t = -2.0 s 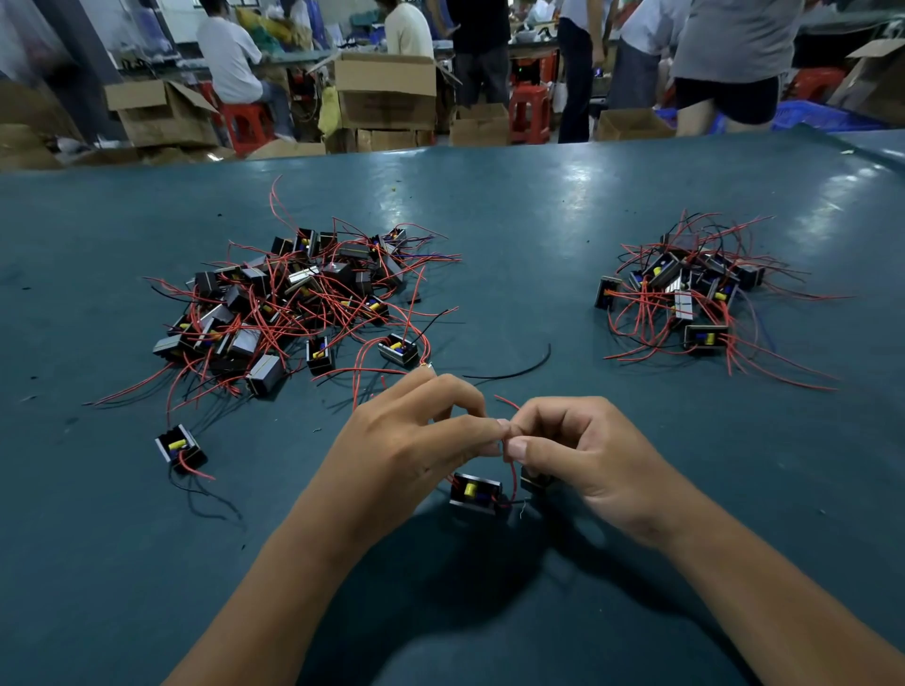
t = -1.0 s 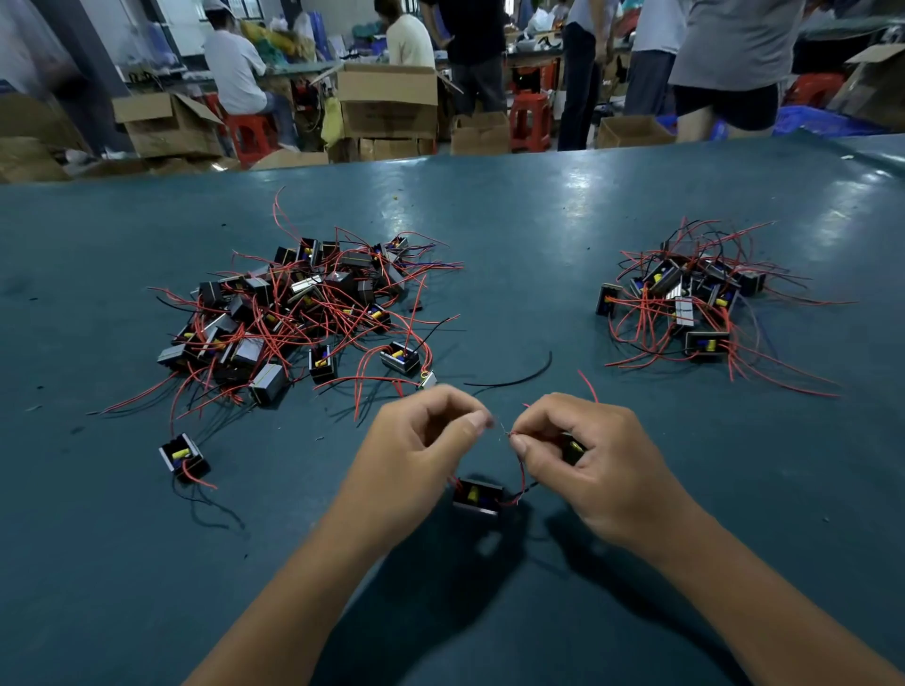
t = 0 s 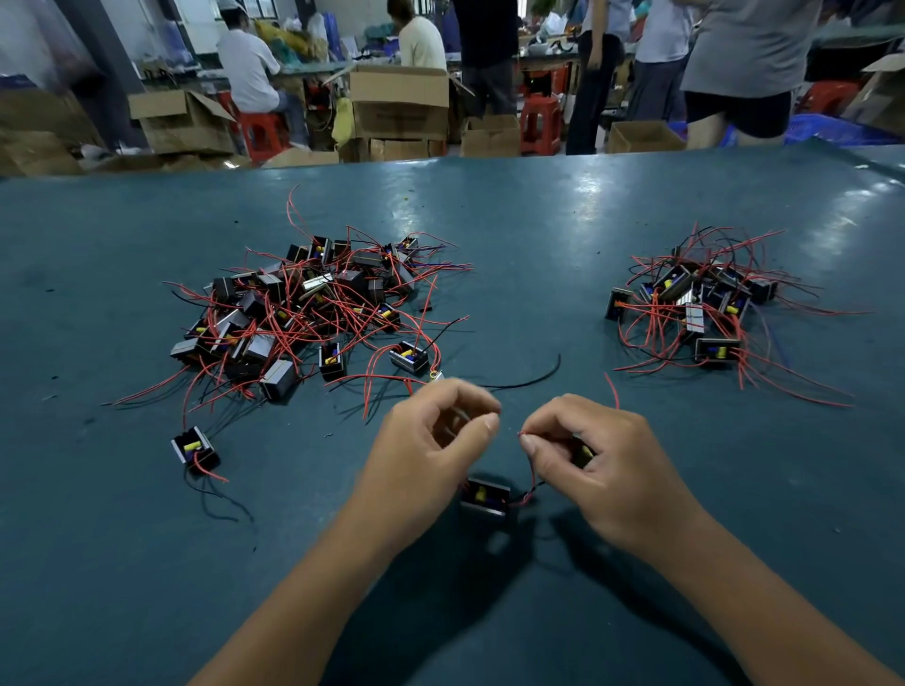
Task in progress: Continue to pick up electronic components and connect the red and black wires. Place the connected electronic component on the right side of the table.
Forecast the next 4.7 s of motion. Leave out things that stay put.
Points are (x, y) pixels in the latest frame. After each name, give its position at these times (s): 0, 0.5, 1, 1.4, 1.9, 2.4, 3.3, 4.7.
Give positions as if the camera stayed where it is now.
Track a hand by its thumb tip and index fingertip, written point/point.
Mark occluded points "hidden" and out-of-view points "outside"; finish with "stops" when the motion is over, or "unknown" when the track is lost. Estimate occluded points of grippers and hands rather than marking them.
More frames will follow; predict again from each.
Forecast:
black module with red and black wires: (486, 496) (487, 499) (492, 498) (497, 495) (469, 490) (451, 472) (421, 442) (599, 337)
black module with red and black wires: (580, 453) (576, 456) (574, 457) (584, 442) (578, 452) (571, 461) (564, 427) (640, 319)
left hand: (494, 421)/(502, 426) (507, 426)/(498, 432) (513, 423)/(501, 454) (528, 449)/(520, 459) (507, 440)/(496, 452) (505, 456)/(481, 445) (458, 459)/(446, 438) (490, 415)/(484, 403)
right hand: (527, 441)/(530, 452) (521, 448)/(524, 456) (522, 445)/(525, 453) (526, 424)/(529, 437) (533, 416)/(537, 431) (534, 465)/(544, 437) (557, 446)/(551, 421) (589, 352)/(615, 316)

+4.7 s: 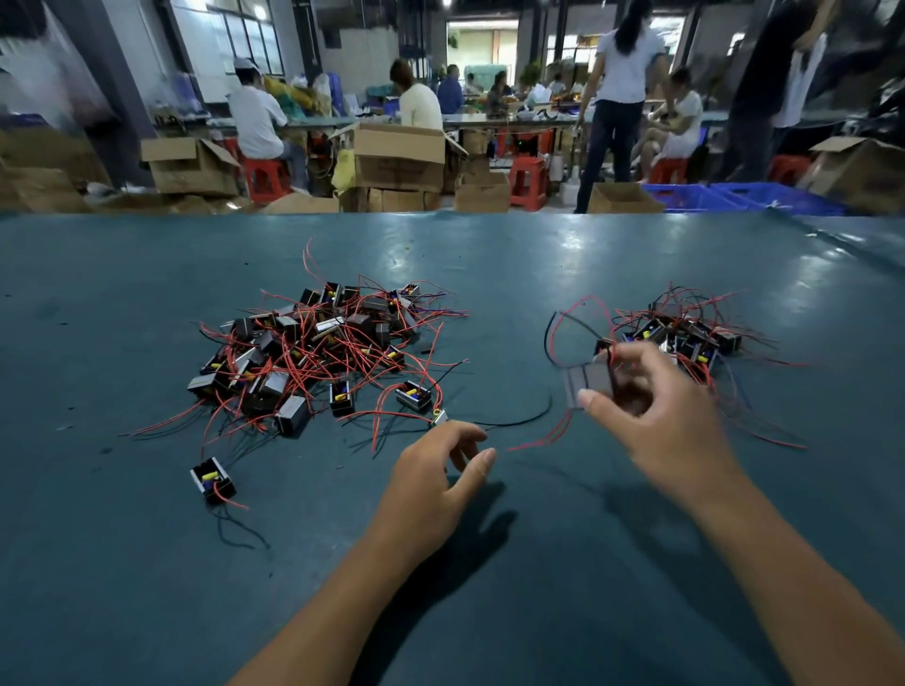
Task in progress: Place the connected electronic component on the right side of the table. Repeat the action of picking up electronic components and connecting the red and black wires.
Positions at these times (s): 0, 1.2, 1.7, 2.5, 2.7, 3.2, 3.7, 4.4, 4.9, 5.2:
black module with red and black wires: (588, 382) (681, 342) stops
black module with red and black wires: (414, 397) (408, 399) (437, 316) (499, 501) (497, 501) (491, 522) (493, 524) (485, 515) (483, 510) (483, 503)
left hand: (493, 450)/(487, 439) (427, 418)/(417, 441) (394, 402)/(395, 424) (481, 492)/(482, 477) (478, 492)/(476, 483) (500, 509)/(489, 506) (497, 493)/(488, 487) (529, 495)/(504, 515) (521, 493)/(497, 514) (533, 503)/(508, 489)
right hand: (580, 395)/(602, 364) (402, 371)/(406, 369) (423, 324)/(447, 318) (515, 502)/(510, 447) (542, 461)/(537, 442) (550, 460)/(552, 466) (573, 462)/(568, 470) (559, 494)/(551, 505) (596, 440)/(586, 437) (549, 465)/(552, 468)

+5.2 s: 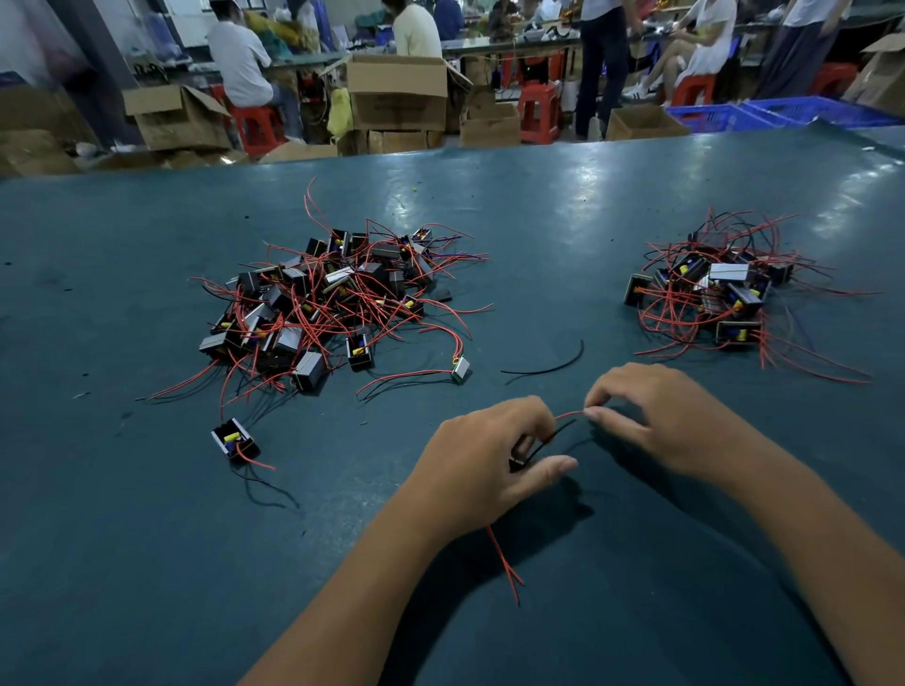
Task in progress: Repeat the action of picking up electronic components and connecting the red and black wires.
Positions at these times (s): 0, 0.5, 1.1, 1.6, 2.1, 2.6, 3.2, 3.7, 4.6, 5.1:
black module with red and black wires: (520, 455) (505, 441) (477, 443) (453, 445) stops
black module with red and black wires: (359, 352) (359, 352) (359, 352) (359, 352) (365, 340) (410, 285) (585, 379) (623, 394) (630, 409) (621, 432)
left hand: (575, 454)/(546, 439) (521, 431)/(514, 431) (496, 437)/(513, 432) (363, 318)/(364, 335) (369, 349)/(342, 356) (418, 292)/(389, 302) (564, 362)/(555, 347) (654, 411)/(639, 415) (618, 440)/(615, 436) (488, 380)/(493, 379)
right hand: (587, 413)/(590, 415) (593, 402)/(603, 411) (593, 421)/(601, 428) (607, 398)/(614, 405) (598, 407)/(605, 414) (608, 377)/(602, 371) (603, 375)/(607, 374) (626, 375)/(622, 365) (615, 424)/(624, 407) (604, 446)/(608, 421)

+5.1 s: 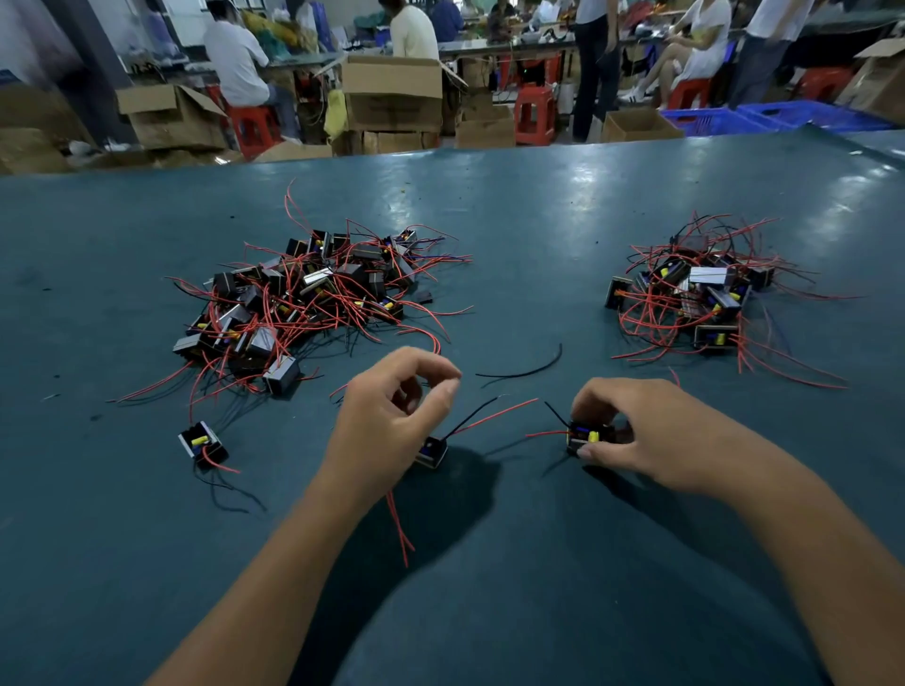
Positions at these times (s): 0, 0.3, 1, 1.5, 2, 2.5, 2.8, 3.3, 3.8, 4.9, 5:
black module with red and black wires: (590, 437) (583, 433) (583, 425) (588, 417) (513, 324) (470, 347) stops
black module with red and black wires: (281, 375) (281, 375) (281, 375) (281, 375) (281, 375) (278, 355) (285, 357) (265, 319) (465, 330) (545, 415) (545, 417)
left hand: (455, 384)/(459, 383) (538, 425)/(524, 419) (495, 388)/(500, 408) (490, 407)/(498, 411) (255, 368)/(249, 371) (280, 350)/(261, 340) (281, 345)/(282, 342) (275, 321)/(252, 318) (451, 325)/(481, 336) (540, 404)/(577, 424) (540, 403)/(574, 426)
right hand: (575, 451)/(579, 425) (574, 446)/(567, 422) (584, 438)/(568, 411) (579, 430)/(570, 394) (500, 330)/(507, 312) (478, 323)/(484, 308) (481, 306)/(485, 292) (464, 328)/(466, 315) (474, 327)/(473, 339) (543, 407)/(540, 408) (543, 405)/(537, 411)

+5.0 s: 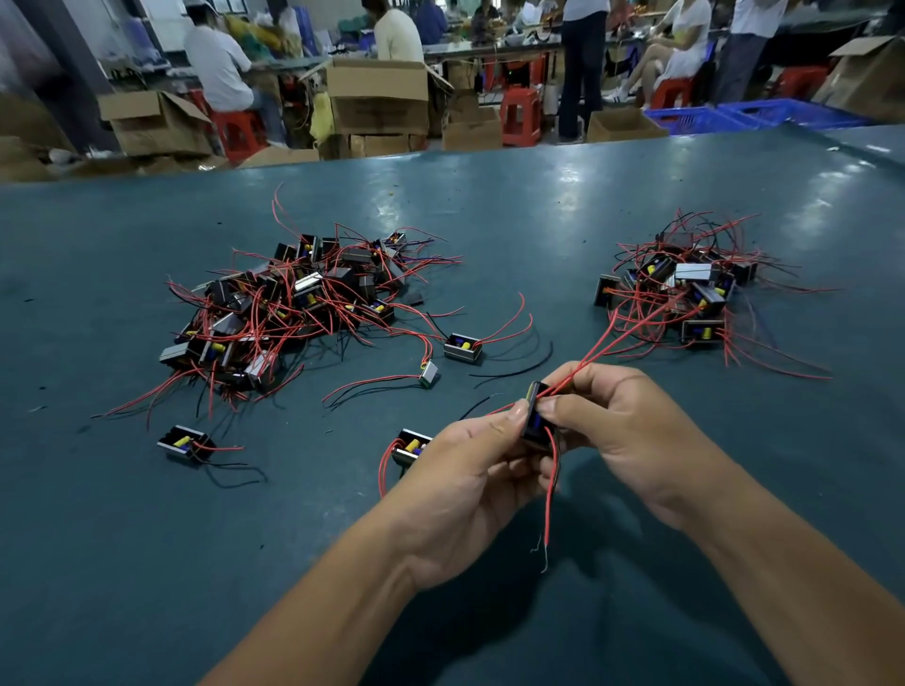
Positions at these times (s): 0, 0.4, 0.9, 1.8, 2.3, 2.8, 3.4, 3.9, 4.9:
black module with red and black wires: (412, 448) (412, 448) (412, 448) (412, 448) (425, 453) (414, 468) (411, 467) hidden hidden
black module with red and black wires: (539, 416) (558, 402) (576, 392) (596, 385) (591, 396) (589, 411) (590, 414) (576, 430) (569, 446)
left hand: (533, 402)/(567, 424) (503, 392)/(515, 426) (489, 397)/(512, 431) (444, 362)/(446, 373) (428, 445)/(433, 426) (441, 456)/(442, 436) (426, 379)/(430, 372) (525, 426)/(509, 411) (505, 437)/(500, 431)
right hand: (536, 404)/(530, 410) (565, 385)/(562, 399) (579, 376)/(580, 382) (596, 372)/(595, 384) (592, 377)/(592, 386) (583, 384)/(601, 402) (548, 410)/(547, 391) (537, 433)/(532, 424) (525, 443)/(525, 443)

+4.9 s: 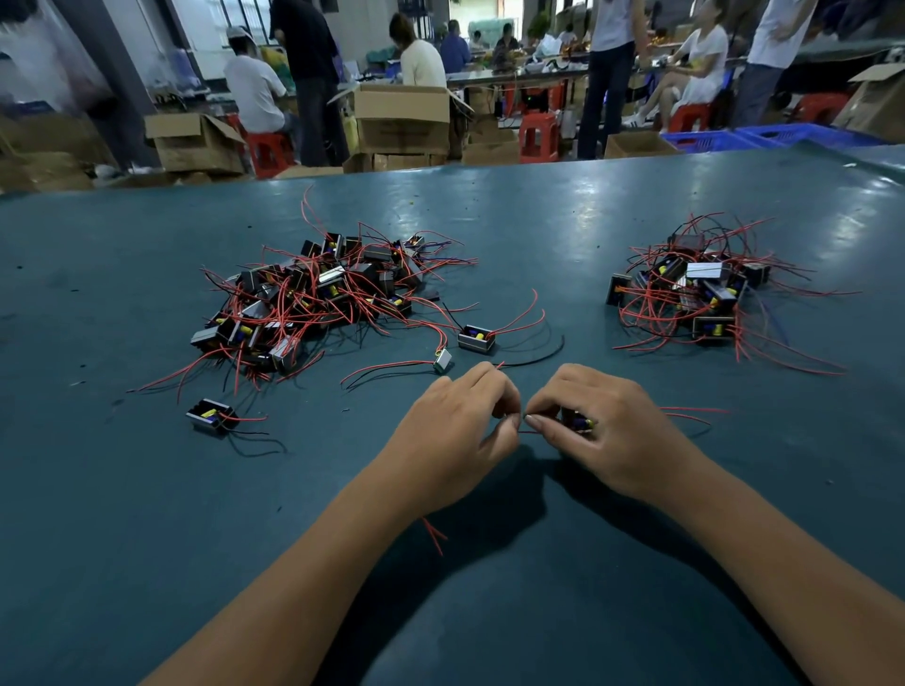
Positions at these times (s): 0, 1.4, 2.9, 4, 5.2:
black module with red and black wires: (577, 421) (584, 417) (607, 403) (597, 412) hidden
left hand: (514, 412)/(510, 407) (510, 411)/(510, 411) (502, 397)/(513, 374) (519, 407)/(521, 410) (507, 388)/(510, 397)
right hand: (533, 418)/(533, 418) (540, 412)/(541, 417) (562, 396)/(562, 401) (550, 411)/(551, 417) (545, 403)/(542, 399)

